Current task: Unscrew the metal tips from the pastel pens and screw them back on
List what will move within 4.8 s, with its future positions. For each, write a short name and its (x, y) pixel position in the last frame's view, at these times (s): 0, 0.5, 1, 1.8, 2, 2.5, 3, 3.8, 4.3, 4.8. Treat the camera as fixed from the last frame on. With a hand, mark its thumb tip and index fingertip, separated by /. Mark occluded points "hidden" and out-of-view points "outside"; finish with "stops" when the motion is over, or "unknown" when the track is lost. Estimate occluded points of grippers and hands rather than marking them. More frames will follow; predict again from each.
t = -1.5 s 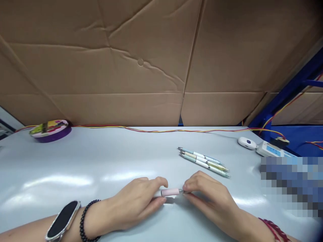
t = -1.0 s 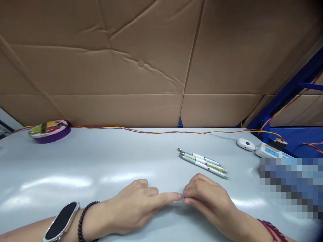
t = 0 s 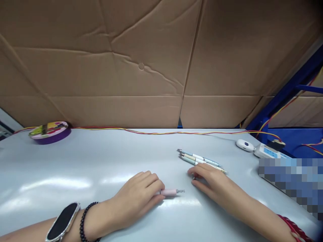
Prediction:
pink pen: (159, 193) (152, 182) (153, 170) stops
green pen: (196, 163) (201, 165) (201, 155) (226, 177) (227, 196) (189, 213) (175, 199) (171, 210) (165, 205) (164, 196)
metal pen tip: (181, 157) (181, 157) (185, 142) (238, 156) (252, 177) (229, 223) (219, 215) (204, 203) (196, 199) (193, 197)
left hand: (166, 192)/(162, 196) (156, 182)/(166, 182) (149, 202)/(141, 221) (159, 203)/(169, 205) (159, 204)/(173, 201) (171, 231)/(178, 200) (162, 202)/(171, 200) (171, 228)/(160, 211) (171, 220)/(157, 209) (163, 198)/(165, 201)
right hand: (195, 179)/(189, 176) (206, 167)/(206, 169) (205, 160)/(207, 162) (223, 185)/(227, 162) (231, 202)/(231, 176) (187, 220)/(188, 216) (198, 182)/(215, 201) (199, 208)/(207, 210) (192, 208)/(194, 202) (193, 200)/(193, 202)

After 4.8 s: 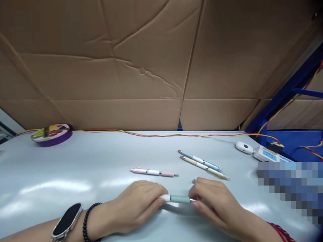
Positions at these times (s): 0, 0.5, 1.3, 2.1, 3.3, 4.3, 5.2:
green pen: (165, 198) (163, 194) (162, 192) (162, 197) (160, 195) stops
metal pen tip: (193, 200) (188, 194) (189, 192) (188, 198) (196, 196) (195, 190) hidden
left hand: (163, 200)/(165, 203) (164, 193)/(163, 199) (159, 189)/(160, 199) (164, 199)/(152, 204) (164, 196)/(153, 203) stops
right hand: (193, 202)/(193, 204) (190, 195)/(189, 197) (190, 194)/(183, 191) (187, 204)/(186, 205) (187, 197)/(184, 190) (197, 189)/(198, 196) (192, 208)/(191, 214)

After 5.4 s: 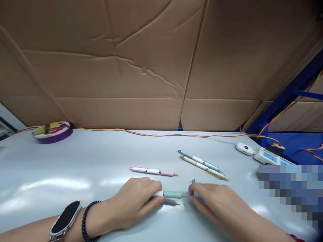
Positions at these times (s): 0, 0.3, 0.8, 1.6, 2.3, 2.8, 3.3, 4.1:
green pen: (159, 194) (159, 194) (159, 194) (159, 192) (160, 184) (158, 179) (155, 180) (155, 180)
metal pen tip: hidden hidden hidden (190, 193) (196, 178) (201, 170) (200, 172) (200, 174)
left hand: (161, 196)/(150, 202) (162, 197)/(151, 203) (162, 195)/(151, 201) (161, 194)/(152, 202) (157, 185)/(162, 188) (151, 182)/(168, 178) (157, 213)/(168, 217) (157, 221)/(175, 217)
right hand: (196, 197)/(195, 201) (198, 195)/(196, 197) (199, 195)/(195, 195) (190, 192)/(187, 196) (209, 170)/(202, 172) (200, 170)/(204, 179) (202, 169)/(202, 176) (209, 166)/(206, 169)

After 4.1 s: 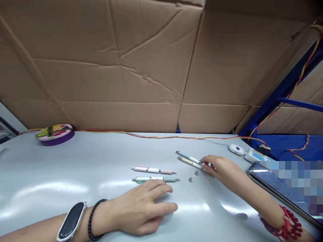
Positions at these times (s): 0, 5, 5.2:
yellow pen: (199, 166) (160, 214) (163, 220)
metal pen tip: (180, 158) hidden (216, 208)
left hand: (158, 215)/(175, 211) outside/(168, 240) (163, 230)/(172, 236)

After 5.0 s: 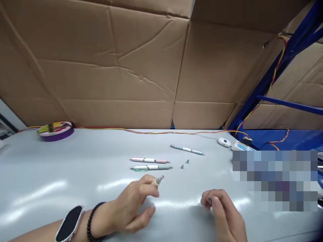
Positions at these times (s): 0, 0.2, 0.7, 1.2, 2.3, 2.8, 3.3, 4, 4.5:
yellow pen: (153, 185) (156, 192) (141, 176) (141, 179) stops
blue pen: (187, 149) (187, 149) (187, 149) (187, 149) (168, 221) (169, 214) (166, 210) (167, 207) (166, 208)
metal pen tip: hidden (200, 184) (191, 173) stops
metal pen tip: (172, 146) (172, 146) (172, 146) (172, 146) (192, 232) (189, 221) (186, 212) stops
left hand: (152, 207)/(159, 201) (155, 196)/(163, 203) (152, 176)/(158, 180) (150, 182)/(161, 184) (169, 227)/(159, 222) (171, 213)/(159, 215) (160, 206)/(159, 212) (159, 202)/(159, 210) (167, 211)/(163, 210)

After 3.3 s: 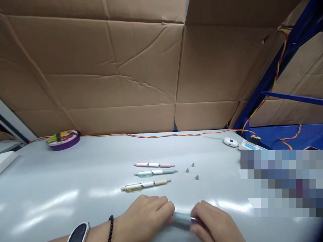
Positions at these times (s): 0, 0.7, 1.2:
left hand: (168, 212)/(166, 219) (166, 208)/(166, 217) (175, 218)/(170, 217)
right hand: (190, 223)/(196, 226) (193, 223)/(188, 214) (197, 221)/(192, 223)

